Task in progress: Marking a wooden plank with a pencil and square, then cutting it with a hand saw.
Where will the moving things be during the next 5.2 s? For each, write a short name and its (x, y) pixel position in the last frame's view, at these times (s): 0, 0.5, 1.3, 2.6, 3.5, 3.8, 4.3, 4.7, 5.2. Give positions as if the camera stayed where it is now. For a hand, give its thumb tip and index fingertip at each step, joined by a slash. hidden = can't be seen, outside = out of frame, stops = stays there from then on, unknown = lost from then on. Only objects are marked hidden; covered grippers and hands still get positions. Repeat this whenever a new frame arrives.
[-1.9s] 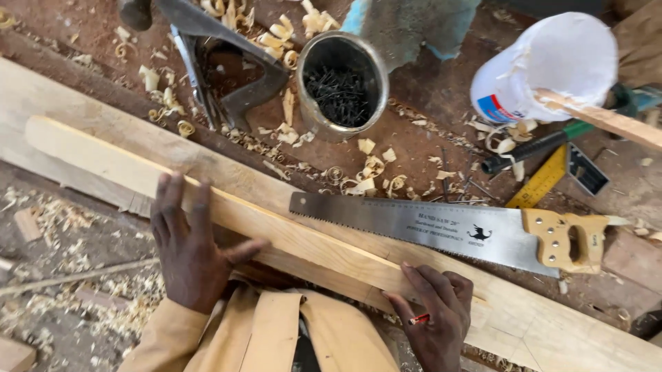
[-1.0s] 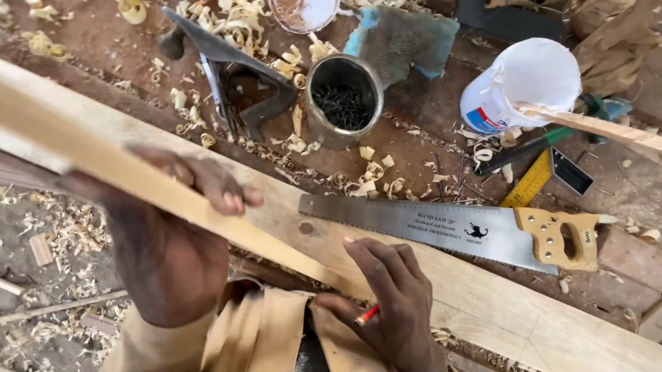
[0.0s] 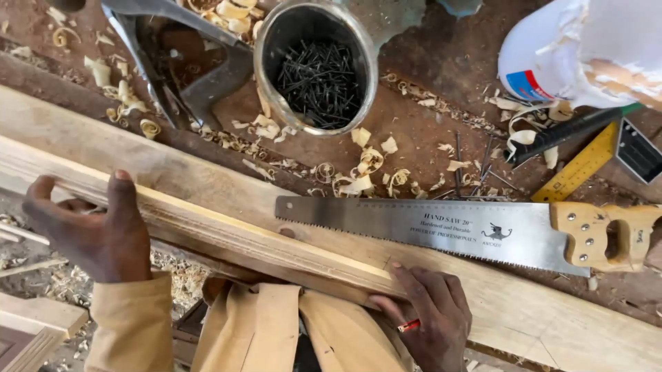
long narrow wooden strip: (197, 222) (182, 222) (164, 215) (213, 228) (212, 223) (182, 217) (183, 218) (186, 215) (185, 212)
red pencil: (410, 325) (454, 230) (407, 298) (416, 309) (417, 313) (429, 318) (430, 312) stops
left hand: (123, 167)/(60, 178) (77, 180)/(42, 182) (73, 176)/(43, 178) (84, 168)/(92, 187) (85, 166)/(91, 189) (74, 171)/(39, 159) (61, 170)/(27, 178) (66, 147)/(21, 178) (62, 147)/(15, 178)
right hand: (373, 293)/(395, 269) (423, 230)/(447, 191) (370, 305)/(394, 265) (394, 296)/(408, 273) (395, 295)/(403, 268) (393, 298)/(399, 271) (398, 299)/(402, 264) stops

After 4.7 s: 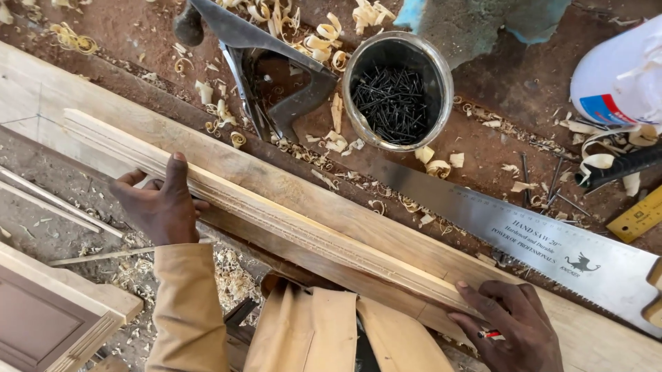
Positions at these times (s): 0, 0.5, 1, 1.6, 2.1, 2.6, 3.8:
long narrow wooden strip: (264, 215) (263, 212) (263, 215) (289, 228) (277, 224) (280, 222) (253, 214)
left hand: (178, 151)/(141, 175) (175, 151)/(137, 174) (180, 151)/(139, 176) (209, 163)/(160, 160) (247, 200)/(146, 161) (247, 197)/(146, 159) (262, 213)/(157, 165)
right hand: (455, 317)/(462, 282) (454, 315)/(460, 281) (456, 315)/(462, 282) (456, 314)/(463, 281) (452, 314)/(460, 282) (451, 313)/(462, 284) (448, 308)/(440, 284)

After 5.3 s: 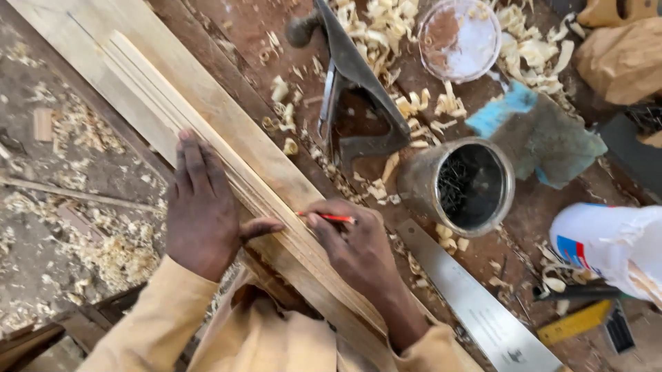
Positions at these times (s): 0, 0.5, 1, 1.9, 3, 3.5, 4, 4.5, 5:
long narrow wooden strip: (248, 186) (302, 244) (303, 248) (245, 190) (373, 86) (384, 36) outside hidden hidden
red pencil: (329, 217) (441, 329) (445, 340) (280, 158) outside outside outside outside outside
yellow and black try square: (577, 322) (577, 322) (577, 322) (577, 322) (577, 322) (577, 322) (592, 320) outside (407, 338)
left hand: (283, 230)/(200, 139) (275, 226)/(201, 141) (275, 222)/(201, 141) (291, 226)/(206, 137) (236, 59)/(228, 19) unknown
right hand: (310, 217)/(304, 214) (420, 325)/(410, 327) (429, 333)/(422, 339) (262, 166)/(261, 168) outside outside (596, 339)/(608, 345) outside outside/(430, 368)

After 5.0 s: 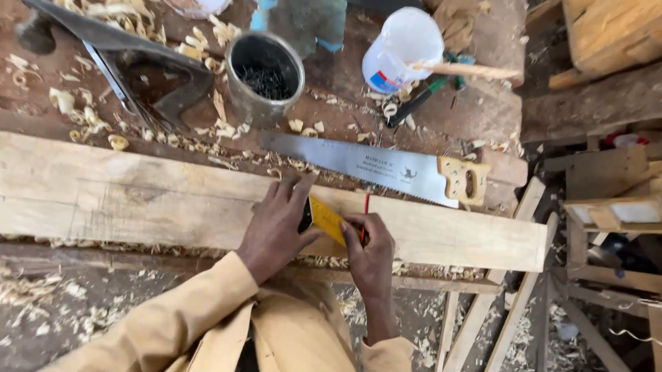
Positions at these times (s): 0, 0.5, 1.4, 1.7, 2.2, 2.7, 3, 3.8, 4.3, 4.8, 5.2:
red pencil: (365, 217) (418, 222) (422, 204) (422, 206) (419, 206) (390, 211) (381, 215) (405, 216) stops
yellow and black try square: (326, 219) (333, 226) stops
left hand: (322, 230)/(310, 174) (331, 227)/(320, 200) (344, 215)/(323, 202) (341, 216)/(320, 205) (339, 218)/(323, 205) (337, 218)/(323, 204) (337, 219)/(322, 204) (341, 221)/(332, 208) (383, 234)/(333, 206) (380, 241)/(331, 206) (379, 244)/(332, 204)
right hand: (342, 222)/(344, 218) (397, 239)/(410, 213) (423, 204)/(403, 196) (421, 203)/(402, 197) (417, 203)/(400, 197) (388, 207)/(376, 205) (373, 213)/(366, 214) (403, 220)/(387, 215) stops

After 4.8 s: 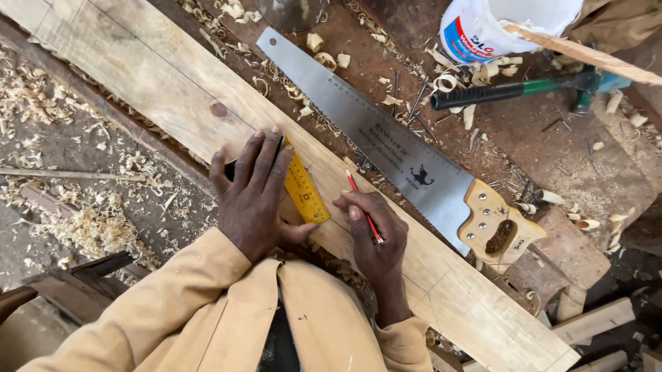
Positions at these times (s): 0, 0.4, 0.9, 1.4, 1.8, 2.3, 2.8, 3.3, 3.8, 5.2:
red pencil: (364, 207) (366, 209) (367, 212) (368, 213) (368, 212) (351, 210) (319, 203) (345, 211) (344, 202) (342, 195)
right hand: (355, 209)/(345, 197) (356, 209)/(345, 195) (365, 212)/(352, 187) (366, 212)/(352, 194) (366, 211)/(349, 194) (345, 207)/(337, 195) (310, 207)/(309, 188) (330, 199)/(326, 207) (333, 197)/(327, 206) (326, 184)/(313, 180)

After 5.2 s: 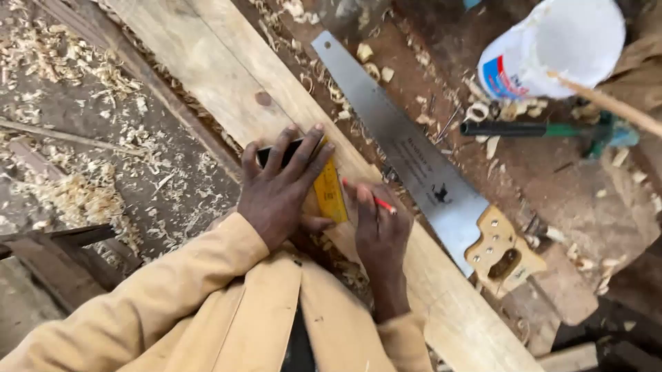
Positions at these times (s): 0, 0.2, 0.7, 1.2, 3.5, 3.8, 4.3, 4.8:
red pencil: (372, 197) (376, 212) (373, 223) (366, 193) outside (28, 5) outside outside
yellow and black try square: (329, 183) (328, 183) (325, 186) (326, 182) outside outside outside outside
left hand: (331, 226)/(325, 141) (334, 228)/(330, 141) (334, 229)/(322, 141) (331, 232)/(326, 143) outside outside outside outside
right hand: (360, 184)/(344, 179) (365, 200)/(352, 194) (362, 209)/(348, 214) (360, 189)/(346, 189) outside outside outside/(12, 69) outside

